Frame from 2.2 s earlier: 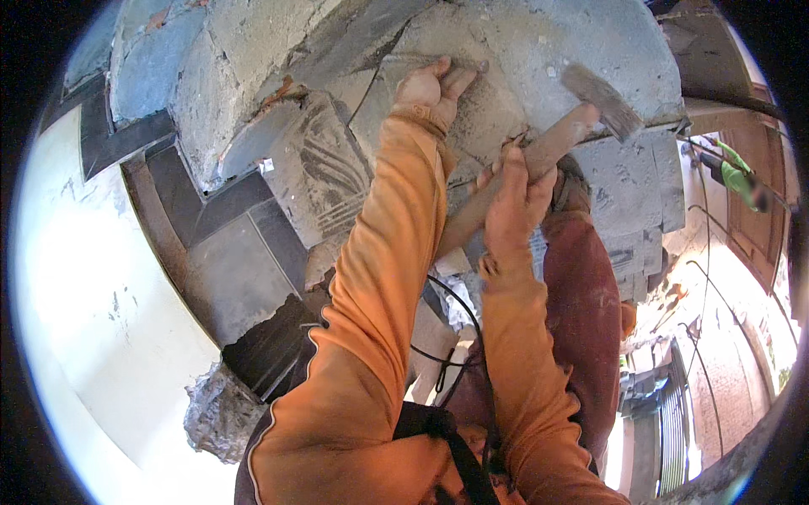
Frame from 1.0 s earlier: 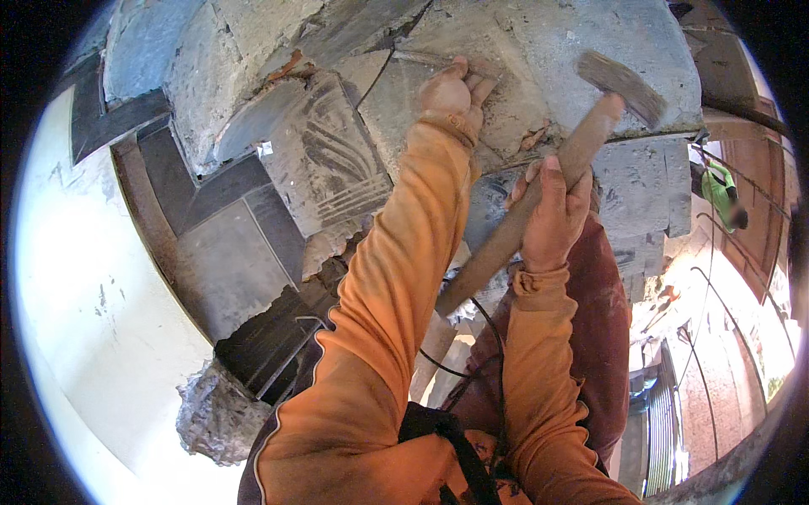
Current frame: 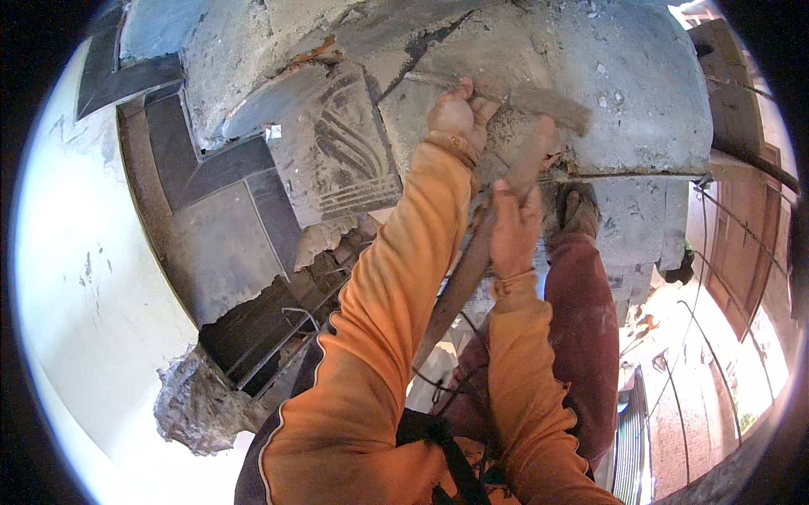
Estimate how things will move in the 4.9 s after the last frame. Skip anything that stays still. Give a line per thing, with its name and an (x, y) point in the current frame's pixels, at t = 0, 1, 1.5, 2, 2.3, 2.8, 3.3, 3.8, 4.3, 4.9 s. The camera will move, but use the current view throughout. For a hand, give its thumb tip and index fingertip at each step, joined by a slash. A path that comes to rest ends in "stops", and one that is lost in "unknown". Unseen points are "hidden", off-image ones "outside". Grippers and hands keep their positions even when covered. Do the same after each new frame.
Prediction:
wooden-handled sledgehammer: (512, 196) (512, 194) (514, 180) (490, 190) stops
steel chisel: (455, 86) (444, 90) (409, 126) (343, 160) (395, 231) (407, 286) (405, 312) (349, 362) (203, 425) outside
triangular gray tile shard: (386, 67) (386, 67) (386, 67) (386, 67) (399, 75) (409, 102) hidden hidden hidden hidden
left hand: (456, 82)/(467, 79) (439, 89)/(446, 85) (414, 128)/(427, 130) (360, 179)/(368, 177) (403, 250)/(407, 249) (415, 305)/(421, 308) (406, 338)/(417, 333) (355, 393)/(366, 386) (234, 446)/(241, 444) outside
right hand: (503, 183)/(510, 176) (498, 181)/(498, 176) (506, 158)/(501, 165) (443, 104)/(440, 76) (416, 97)/(423, 62) (413, 107)/(440, 104) (467, 127)/(475, 118) (364, 498)/(361, 473) unknown

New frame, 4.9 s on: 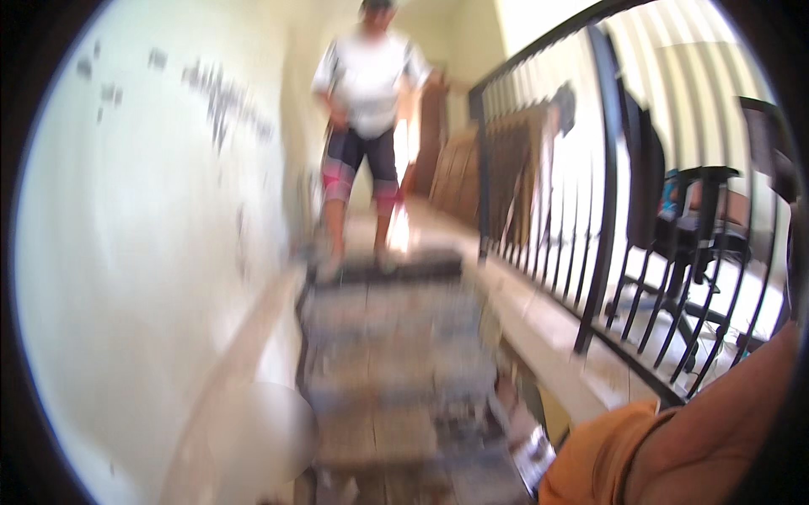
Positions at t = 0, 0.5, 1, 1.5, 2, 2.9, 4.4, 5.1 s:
steel chisel: outside outside outside outside outside (421, 496) outside (456, 493)
left hand: outside outside outside outside outside (424, 502)/(425, 500) (472, 503)/(474, 500) (450, 486)/(455, 486)
right hand: (593, 406)/(602, 355) (593, 444)/(593, 398) (459, 490)/(460, 482) outside outside outside outside outside

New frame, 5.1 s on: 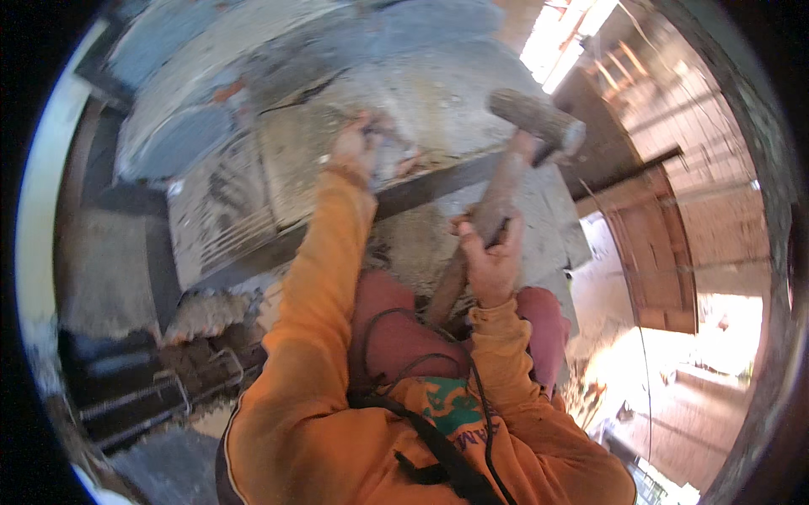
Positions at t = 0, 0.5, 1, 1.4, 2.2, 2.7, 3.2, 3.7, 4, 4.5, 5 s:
wooden-handled sledgehammer: (493, 208) (432, 219) (399, 202) (370, 204) (421, 186) (407, 190) (426, 181) (430, 181) (431, 189) (435, 164) (437, 174)
steel chisel: (377, 129) (357, 101) (356, 90) (324, 97) (349, 94) (338, 100) (343, 92) (344, 91) (346, 92) (333, 93) (331, 97)
left hand: (359, 115)/(371, 113) (350, 97)/(354, 94) (353, 84)/(357, 79) (334, 92)/(336, 86) (346, 86)/(352, 81) (353, 92)/(354, 86) (342, 87)/(346, 80) (339, 87)/(342, 80) (342, 86)/(341, 78) (354, 109)/(346, 82) (365, 122)/(362, 89)
right hand: (462, 228)/(480, 211) (430, 212)/(439, 203) (405, 170)/(407, 170) (380, 175)/(385, 166) (403, 166)/(407, 161) (394, 157)/(396, 158) (417, 150)/(413, 155) (417, 149)/(410, 154) (414, 153)/(407, 160) (418, 134)/(425, 136) (416, 135)/(420, 141)

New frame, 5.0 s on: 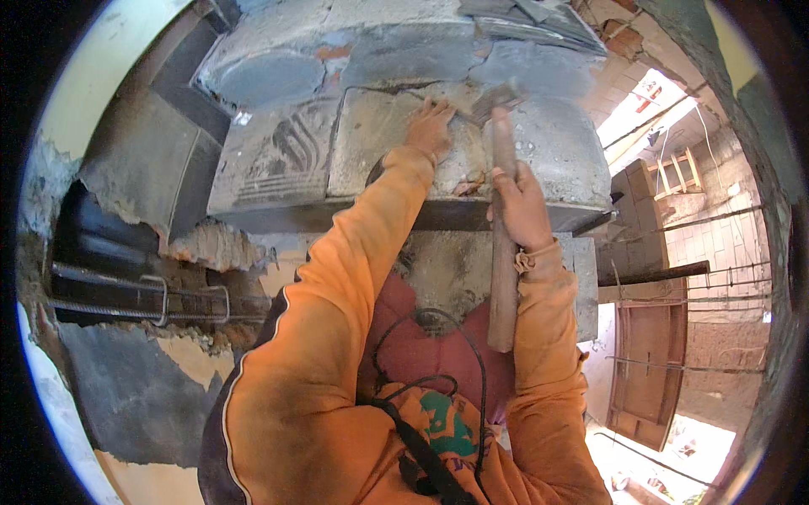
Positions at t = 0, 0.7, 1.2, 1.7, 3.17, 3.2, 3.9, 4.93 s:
wooden-handled sledgehammer: (504, 202) (501, 258) (468, 241) (455, 205) (489, 197) (495, 190) (485, 187) (464, 200)
left hand: (445, 137)/(453, 106) (433, 137)/(449, 120) (445, 125)/(451, 112) (449, 114)/(451, 103) (453, 103)/(451, 94) (452, 102)/(449, 93) (452, 101)/(444, 92) (450, 124)/(445, 83)
right hand: (493, 163)/(493, 171) (499, 249)/(494, 245) (474, 219)/(468, 217) (470, 182)/(465, 188) (509, 174)/(493, 175) (499, 171)/(489, 172) (485, 164)/(475, 169) (485, 173)/(472, 181)

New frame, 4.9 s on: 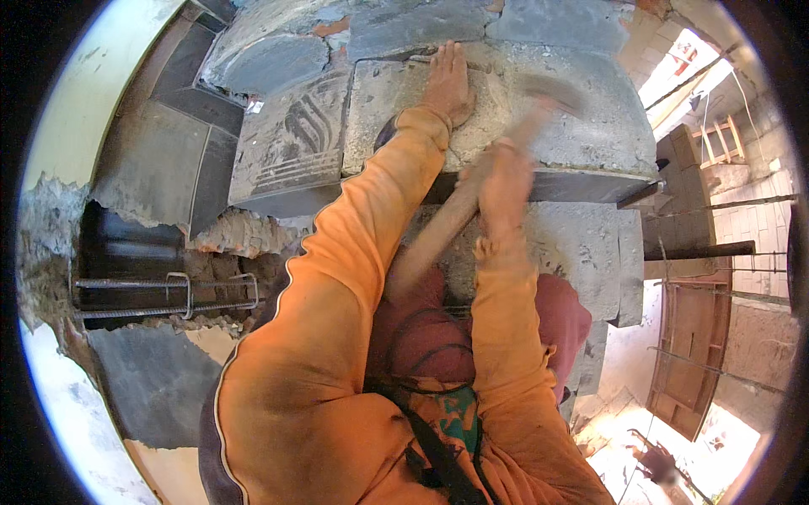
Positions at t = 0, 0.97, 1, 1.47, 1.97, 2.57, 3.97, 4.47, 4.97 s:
wooden-handled sledgehammer: (487, 170) (504, 162) (511, 160) (547, 156) (521, 172) (526, 226) (485, 176) (479, 163) (502, 174)
left hand: (469, 88)/(456, 46) (468, 85)/(458, 48) (465, 84)/(455, 47) (461, 87)/(453, 49) (472, 89)/(474, 57) (464, 88)/(479, 74) (462, 65)/(464, 52) (458, 75)/(445, 44) (453, 85)/(438, 49)
right hand: (507, 139)/(494, 149) (504, 122)/(502, 131) (508, 118)/(505, 127) (537, 123)/(537, 138) (517, 133)/(515, 141) (535, 191)/(521, 194) (502, 125)/(494, 132) (495, 125)/(488, 132) (516, 131)/(490, 145)

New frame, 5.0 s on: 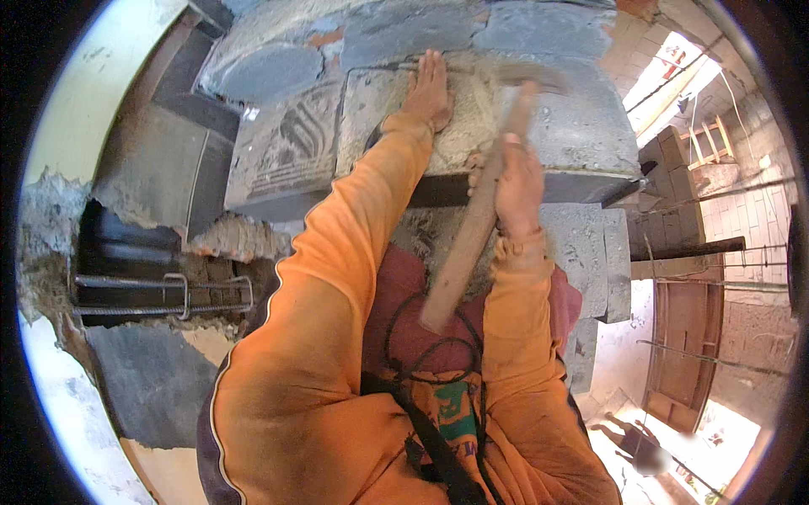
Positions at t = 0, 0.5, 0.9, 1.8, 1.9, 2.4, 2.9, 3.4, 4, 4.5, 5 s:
wooden-handled sledgehammer: (493, 177) (471, 174) (491, 181) (488, 173) (502, 181) (533, 145) (511, 168) (528, 165) (517, 150) (529, 142) (512, 159)
right hand: (506, 136)/(482, 150) (503, 138)/(494, 149) (502, 137)/(487, 147) (492, 128)/(490, 138) (501, 137)/(500, 146) (522, 114)/(525, 123) (510, 124)/(514, 138) (519, 125)/(523, 135) (511, 102)/(514, 111) (505, 92)/(517, 103) (501, 110)/(514, 119)

